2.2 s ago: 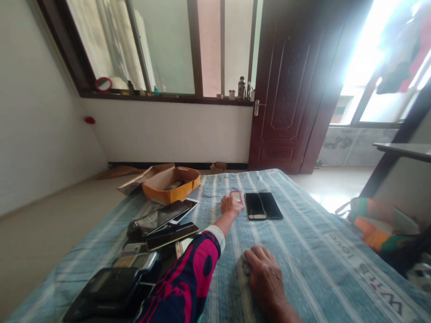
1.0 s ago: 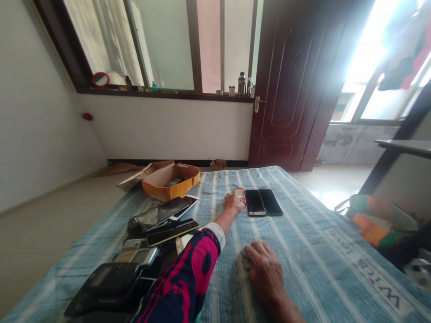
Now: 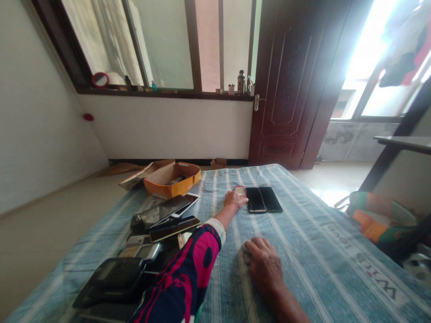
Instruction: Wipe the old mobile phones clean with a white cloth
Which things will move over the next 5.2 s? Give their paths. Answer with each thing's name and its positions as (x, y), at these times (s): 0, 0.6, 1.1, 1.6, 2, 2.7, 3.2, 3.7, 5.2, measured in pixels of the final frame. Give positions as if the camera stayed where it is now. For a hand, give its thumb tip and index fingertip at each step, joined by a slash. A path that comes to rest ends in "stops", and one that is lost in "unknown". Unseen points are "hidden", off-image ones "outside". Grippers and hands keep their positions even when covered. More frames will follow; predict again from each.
small red keypad phone: (240, 193) (240, 193) (241, 195) (239, 202) stops
gold smartphone with black screen: (187, 236) (187, 236) (187, 236) (187, 236) (187, 236) (196, 252) (199, 248) (203, 243) (230, 286)
small white cloth: (246, 257) (247, 257) (247, 257) (250, 257) (252, 259) (253, 259) (254, 258) (251, 258) (255, 253)
left hand: (242, 198)/(238, 195) (243, 197)/(238, 194) (242, 201)/(238, 198) (234, 228)/(233, 225) (195, 290)/(197, 278) (182, 272)/(183, 265) (196, 277)/(194, 271) (201, 264)/(202, 256) (219, 315)/(217, 269)
right hand: (256, 254)/(246, 254) (255, 253)/(245, 253) (256, 253)/(245, 253) (259, 256)/(245, 252) (260, 258)/(247, 250) (261, 259)/(248, 249) (261, 259)/(249, 249) (260, 258)/(247, 250) (263, 254)/(252, 240)

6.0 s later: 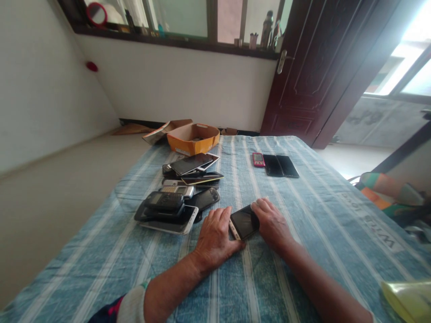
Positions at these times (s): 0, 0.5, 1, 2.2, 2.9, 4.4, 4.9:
gold smartphone with black screen: (244, 223) (256, 215) (258, 214) (256, 216) (255, 215) (249, 217) (255, 214)
small white cloth: (255, 207) (245, 210) (235, 214) (246, 215) (241, 216) (263, 210) (260, 215)
left hand: (238, 240)/(233, 209) (231, 236)/(231, 203) (241, 237)/(234, 207) (237, 233)/(236, 207) (237, 233)/(235, 206) (239, 235)/(235, 206) (244, 232)/(238, 205)
right hand: (259, 213)/(249, 209) (230, 229)/(224, 227) (237, 224)/(230, 219) (241, 236)/(232, 227) (236, 232)/(230, 230) (268, 218)/(257, 214) (259, 228)/(249, 225)

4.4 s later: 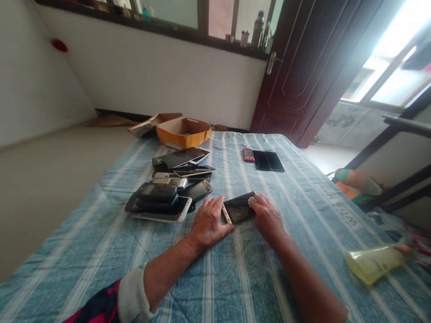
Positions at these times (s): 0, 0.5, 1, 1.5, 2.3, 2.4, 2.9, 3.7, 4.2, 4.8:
gold smartphone with black screen: (240, 208) (245, 205) (248, 203) (248, 204) (245, 206) stops
small white cloth: (253, 201) (249, 206) (245, 205) (244, 207) (241, 211) (241, 210) (239, 209) (261, 208) stops
right hand: (257, 208)/(247, 206) (249, 217)/(239, 215) (240, 224)/(230, 222) (239, 227)/(230, 226) (239, 230)/(227, 223) (240, 229)/(229, 222) (235, 227)/(226, 224) (263, 213)/(255, 213) (250, 220)/(240, 220) (259, 215)/(252, 216)

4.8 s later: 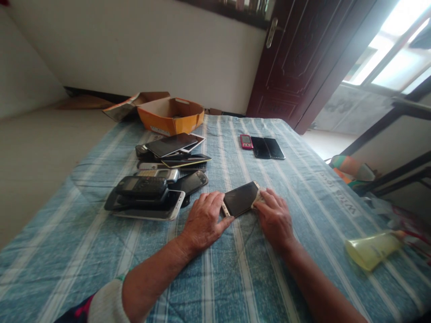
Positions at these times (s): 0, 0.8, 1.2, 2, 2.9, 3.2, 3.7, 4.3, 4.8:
small white cloth: (258, 198) (251, 200) (255, 200) (256, 198) (249, 200) (264, 198) (243, 198) (244, 200) (253, 197)
right hand: (259, 206)/(251, 207) (248, 212)/(241, 212) (254, 208)/(245, 210) (252, 208)/(246, 214) (244, 213)/(239, 217) (267, 200)/(258, 204) (241, 215)/(233, 212) (241, 216)/(234, 214) (251, 207)/(242, 207)

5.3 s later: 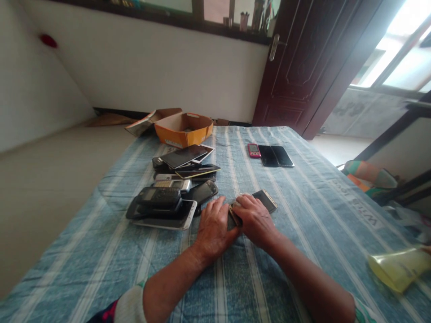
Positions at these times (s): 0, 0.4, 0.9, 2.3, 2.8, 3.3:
right hand: (235, 212)/(234, 217) (236, 210)/(233, 213) (236, 209)/(235, 212) (237, 206)/(236, 211) (243, 206)/(239, 211) (243, 208)/(240, 213)

